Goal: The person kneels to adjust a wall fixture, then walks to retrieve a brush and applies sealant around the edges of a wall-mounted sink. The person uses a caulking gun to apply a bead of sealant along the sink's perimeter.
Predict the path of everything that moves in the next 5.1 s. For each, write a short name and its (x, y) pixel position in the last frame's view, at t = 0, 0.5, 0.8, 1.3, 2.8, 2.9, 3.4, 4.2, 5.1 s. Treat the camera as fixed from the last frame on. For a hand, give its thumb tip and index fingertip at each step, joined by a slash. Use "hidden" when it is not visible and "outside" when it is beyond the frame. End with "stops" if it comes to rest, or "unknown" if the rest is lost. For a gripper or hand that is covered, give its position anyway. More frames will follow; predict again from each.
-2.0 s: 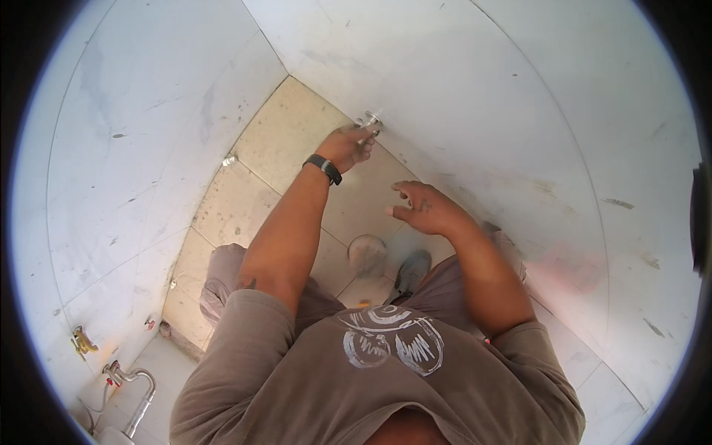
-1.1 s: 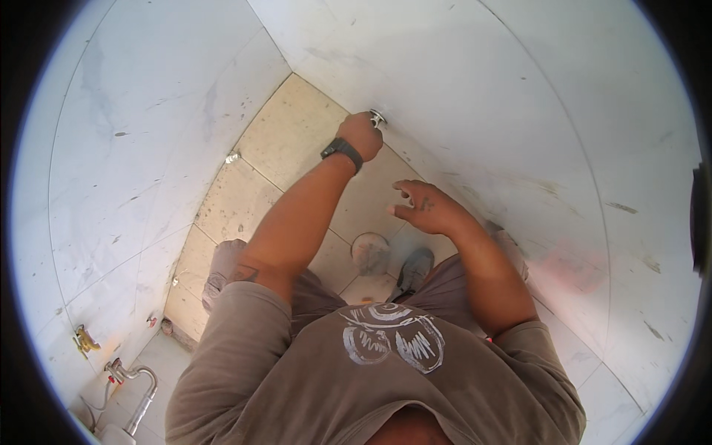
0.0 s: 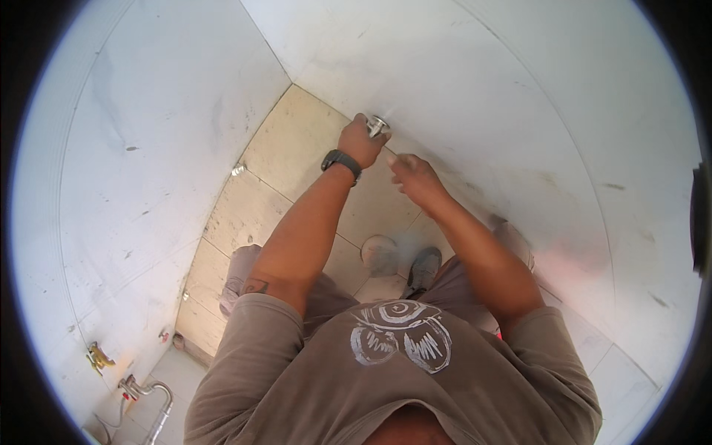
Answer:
left hand: (386, 136)/(367, 130) (378, 140)/(382, 130) (380, 135)/(384, 127) (373, 141)/(376, 129) (374, 128)/(374, 130) (373, 126)/(371, 128) (372, 126)/(377, 130) (379, 134)/(370, 125) (373, 125)/(392, 133)
right hand: (388, 163)/(395, 163) (362, 116)/(374, 132) (364, 111)/(374, 127) (362, 112)/(363, 122) (380, 124)/(368, 129) (381, 122)/(367, 127) (384, 127)/(372, 138) (386, 134)/(364, 131) (377, 122)/(382, 139)

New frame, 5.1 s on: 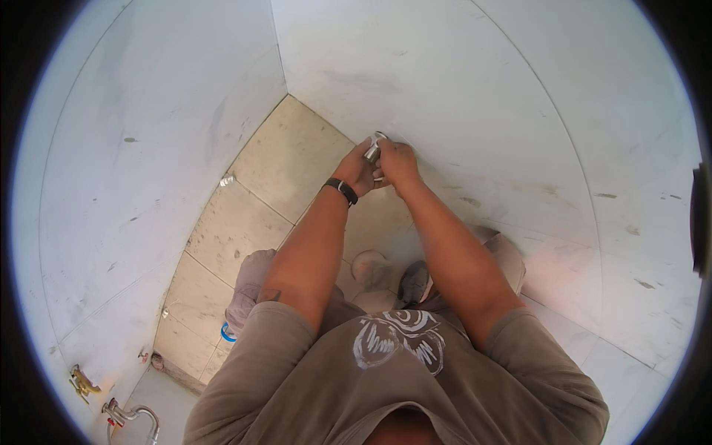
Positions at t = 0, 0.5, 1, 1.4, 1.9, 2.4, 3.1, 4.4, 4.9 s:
left hand: (370, 141)/(388, 150) (374, 138)/(386, 143) (373, 139)/(383, 141) (371, 142)/(371, 149) (371, 140)/(379, 148) (371, 140)/(380, 148) (378, 147)/(378, 151) (378, 152)/(375, 153) (377, 155)/(374, 154)
right hand: (376, 138)/(378, 156) (372, 136)/(378, 151) (376, 136)/(375, 150) (382, 138)/(368, 144) (377, 155)/(382, 171) (381, 135)/(374, 152) (374, 134)/(370, 152) (371, 135)/(361, 139) (372, 137)/(362, 137)

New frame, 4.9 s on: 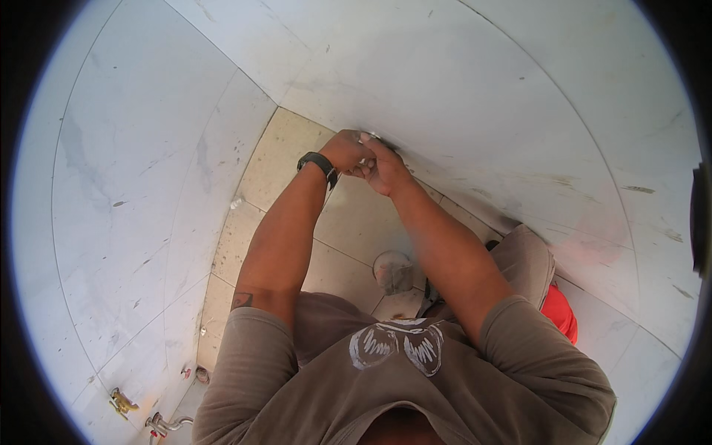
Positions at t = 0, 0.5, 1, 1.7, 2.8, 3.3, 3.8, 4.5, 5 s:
left hand: (375, 154)/(373, 153) (374, 140)/(376, 148) (381, 146)/(379, 148) (378, 147)/(375, 149) (363, 148)/(369, 156) (355, 147)/(362, 153) (352, 147)/(372, 154) (373, 167)/(353, 159) (375, 328)/(354, 308)
right hand: (364, 135)/(355, 137) (382, 138)/(358, 151) (391, 146)/(375, 153) (369, 133)/(361, 145) (410, 233)/(414, 199) (398, 232)/(401, 199) (397, 232)/(401, 199) (398, 233)/(400, 204) (417, 310)/(422, 279)

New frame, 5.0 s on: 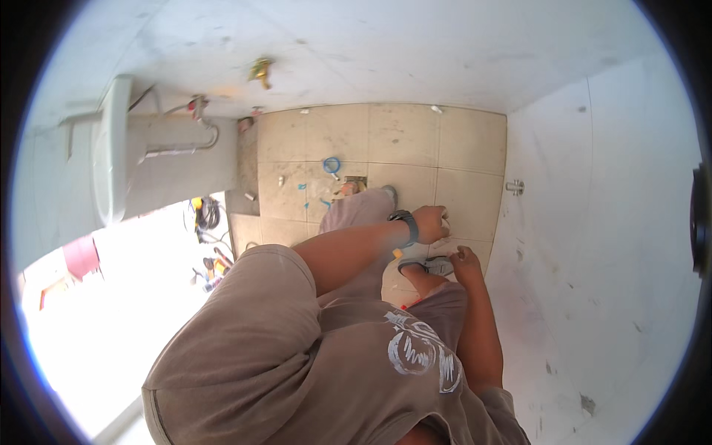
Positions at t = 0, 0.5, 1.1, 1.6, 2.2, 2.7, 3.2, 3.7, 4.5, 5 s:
left hand: (447, 233)/(443, 217) (271, 255)/(266, 251) (305, 357)/(303, 355) (281, 350)/(281, 345) (278, 366)/(285, 365) (273, 375)/(282, 375) (230, 344)/(238, 343) (220, 327)/(225, 327) (218, 326)/(224, 329) (213, 324)/(218, 326)
right hand: (450, 253)/(460, 248) (481, 310)/(485, 310) (505, 275)/(504, 278) (505, 272)/(508, 265) (335, 273)/(353, 264) (318, 255)/(326, 250) (252, 242)/(263, 240) (276, 284)/(287, 283) (168, 248)/(177, 244) (113, 103)/(116, 103)

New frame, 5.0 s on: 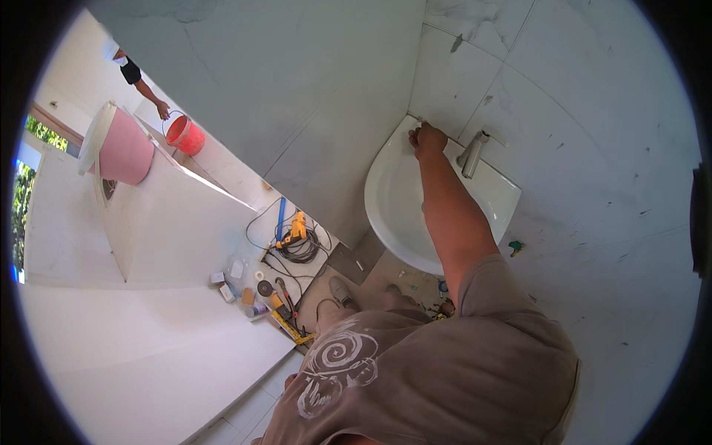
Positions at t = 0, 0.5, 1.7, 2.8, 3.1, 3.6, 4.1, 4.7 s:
left hand: (302, 368)/(296, 369) (259, 335)/(258, 336) (266, 319)/(261, 318) (260, 335)/(254, 335) (262, 314)/(259, 313) (301, 284)/(302, 282) (308, 315)/(313, 318) (240, 339)/(243, 342)
right hand: (418, 124)/(416, 126) (419, 126)/(420, 131) (415, 128)/(415, 128) (409, 116)/(411, 118) (411, 127)/(406, 127) (341, 264)/(341, 261) (312, 310)/(310, 307) (265, 222)/(267, 219)

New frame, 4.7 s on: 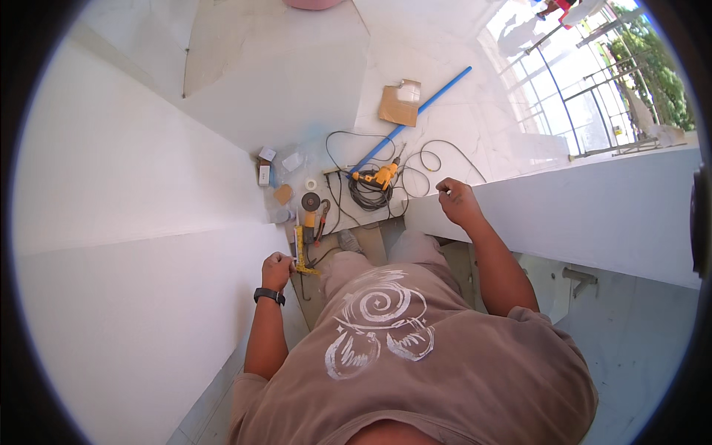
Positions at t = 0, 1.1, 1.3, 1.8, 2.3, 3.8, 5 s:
left hand: (290, 258)/(290, 263) (353, 70)/(346, 74) (381, 34)/(375, 34) (394, 24)/(389, 24) (421, 12)/(416, 13) (429, 36)/(422, 41) outside
right hand: (440, 192)/(439, 188) (444, 100)/(442, 104) (442, 100)/(442, 105) (497, 141)/(498, 148) (514, 90)/(514, 97) (540, 69)/(539, 69) outside

